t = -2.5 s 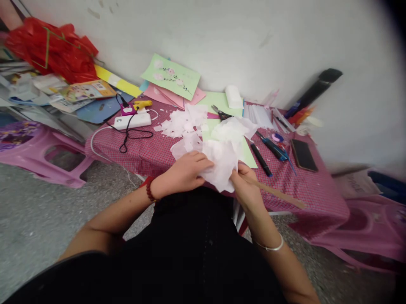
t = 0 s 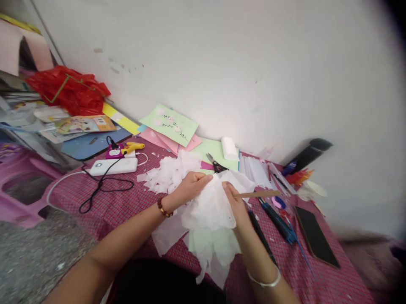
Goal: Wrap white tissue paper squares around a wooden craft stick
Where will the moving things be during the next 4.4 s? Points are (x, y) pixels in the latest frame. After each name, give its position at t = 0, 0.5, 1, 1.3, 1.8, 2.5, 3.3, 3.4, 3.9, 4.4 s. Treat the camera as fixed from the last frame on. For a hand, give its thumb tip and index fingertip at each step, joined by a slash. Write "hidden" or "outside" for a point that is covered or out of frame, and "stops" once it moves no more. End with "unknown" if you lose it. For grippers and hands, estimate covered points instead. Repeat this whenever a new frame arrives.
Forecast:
wooden craft stick: (255, 194) (236, 185) (231, 188) (225, 186) (223, 188) (219, 186) (221, 188) (221, 187) (216, 182) (216, 183)
left hand: (214, 177)/(199, 188) (201, 181)/(202, 183) (210, 187)/(209, 191) (210, 191)/(212, 193) (211, 185)/(205, 188) (207, 173)/(207, 179) (211, 194)/(203, 199) (208, 191)/(201, 196) (218, 207)/(213, 207) (213, 196)/(213, 200)
right hand: (221, 186)/(219, 192) (238, 196)/(241, 203) (238, 196)/(235, 195) (223, 195)/(218, 195) (219, 197)/(223, 199) (214, 199)/(214, 195) (213, 200)/(219, 202) (215, 198)/(220, 200) (215, 200)/(214, 195) (214, 200)/(214, 196)

